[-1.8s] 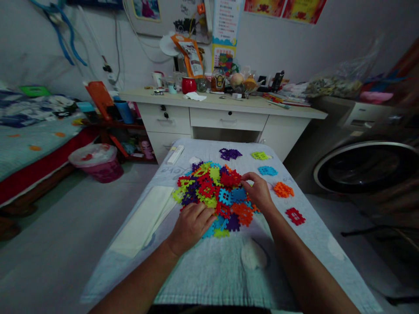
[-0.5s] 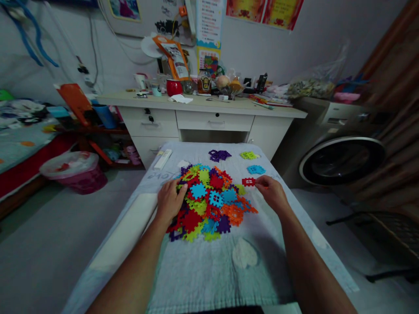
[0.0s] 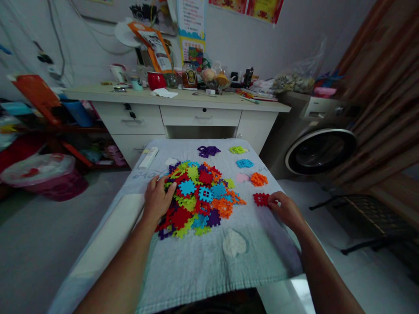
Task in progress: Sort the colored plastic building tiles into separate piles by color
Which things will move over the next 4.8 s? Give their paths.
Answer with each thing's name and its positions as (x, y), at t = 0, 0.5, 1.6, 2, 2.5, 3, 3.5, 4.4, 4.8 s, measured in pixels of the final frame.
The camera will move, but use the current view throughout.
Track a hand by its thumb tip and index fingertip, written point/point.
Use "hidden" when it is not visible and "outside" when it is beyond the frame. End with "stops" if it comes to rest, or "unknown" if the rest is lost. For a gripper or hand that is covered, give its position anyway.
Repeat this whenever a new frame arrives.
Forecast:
orange triangular tile: (239, 201) (239, 201) (267, 172) (264, 177) stops
small orange tile: hidden hidden hidden hidden (224, 187) (233, 183) (248, 177) stops
right hand: (270, 202)/(269, 203) (263, 204)/(256, 196) (270, 177)/(269, 176) (267, 180)/(266, 180) (241, 184)/(241, 181) (238, 187)/(236, 187) (252, 179)/(251, 179) (245, 183)/(247, 183) (249, 182)/(248, 182)

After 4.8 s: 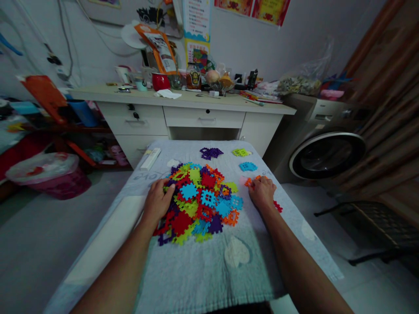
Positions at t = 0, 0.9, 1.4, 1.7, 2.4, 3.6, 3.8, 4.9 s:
purple frame tile: (225, 189) (225, 189) (224, 190) (222, 177) (214, 154) stops
orange frame tile: hidden hidden (216, 174) (216, 174) (216, 174) (216, 174) (219, 175) (245, 171)
right hand: (252, 186)/(252, 186) (224, 197)/(224, 184) (229, 192)/(228, 191) (226, 176)/(228, 176) (216, 156)/(220, 153) (213, 169)/(205, 165) (220, 175)/(217, 172) (247, 171)/(247, 169)

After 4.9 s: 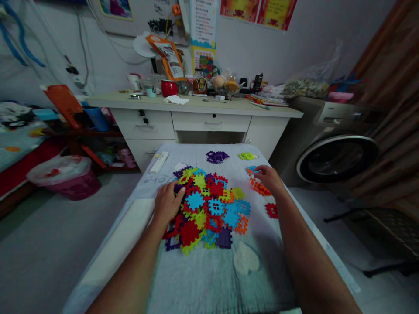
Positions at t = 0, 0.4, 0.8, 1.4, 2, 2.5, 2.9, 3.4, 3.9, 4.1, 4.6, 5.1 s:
orange frame tile: (253, 175) (261, 186) (260, 187) (266, 186) hidden hidden hidden hidden hidden hidden hidden hidden
lime green tile: (238, 194) (238, 194) (238, 194) (238, 192) (241, 184) (252, 157) stops
red triangular tile: hidden hidden hidden hidden (235, 192) (235, 192) (235, 192) (235, 192) (235, 192) (240, 190) (262, 190) (279, 203)
right hand: (254, 175)/(254, 173) (262, 186)/(260, 186) (262, 186)/(260, 186) (241, 198)/(235, 188) (242, 189)/(241, 182) (254, 161)/(257, 161) unknown

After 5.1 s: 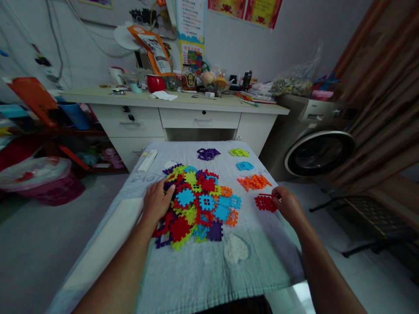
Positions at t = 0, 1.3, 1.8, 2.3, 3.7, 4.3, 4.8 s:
red triangular tile: (267, 195) hidden (275, 203) hidden hidden hidden hidden
orange square tile: (226, 191) (226, 191) (227, 190) (256, 179) (257, 180) (254, 180) (258, 179)
right hand: (275, 199)/(272, 198) (263, 195)/(259, 192) (228, 196)/(227, 189) (255, 181)/(258, 177) (263, 182)/(259, 178) (257, 182)/(252, 178) (245, 187)/(243, 182)

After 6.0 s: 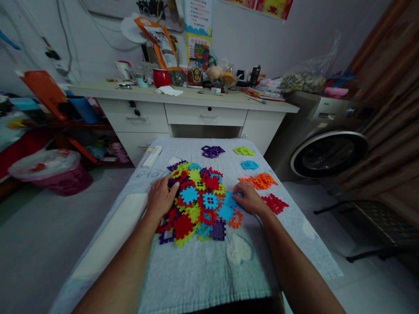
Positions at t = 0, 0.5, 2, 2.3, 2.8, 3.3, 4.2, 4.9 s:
light blue tile: (234, 196) (256, 165) (256, 164) (256, 164) (256, 164) hidden hidden hidden
light blue frame tile: (239, 201) (239, 201) (239, 201) (239, 201) (238, 200) (255, 162) stops
right hand: (235, 196)/(234, 194) (253, 165)/(256, 167) (249, 185)/(244, 183) (242, 193)/(239, 186) (240, 207)/(235, 195) (256, 167)/(257, 161) (238, 176)/(235, 173) (219, 186)/(217, 174)

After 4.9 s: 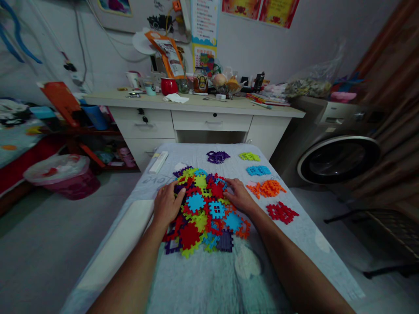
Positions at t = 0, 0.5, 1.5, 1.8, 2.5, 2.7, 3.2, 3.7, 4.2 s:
light blue open tile: (225, 186) (227, 186) (247, 168) stops
solid red tile: (218, 190) (218, 190) (218, 190) (218, 190) (220, 191) (223, 188) (255, 186) (275, 211) (276, 213)
right hand: (225, 193)/(223, 181) (226, 191)/(224, 181) (250, 172)/(251, 166) (251, 171)/(253, 166) (220, 199)/(219, 187) (225, 195)/(222, 184) (258, 193)/(251, 182) (279, 218)/(271, 205) (242, 227)/(237, 211)

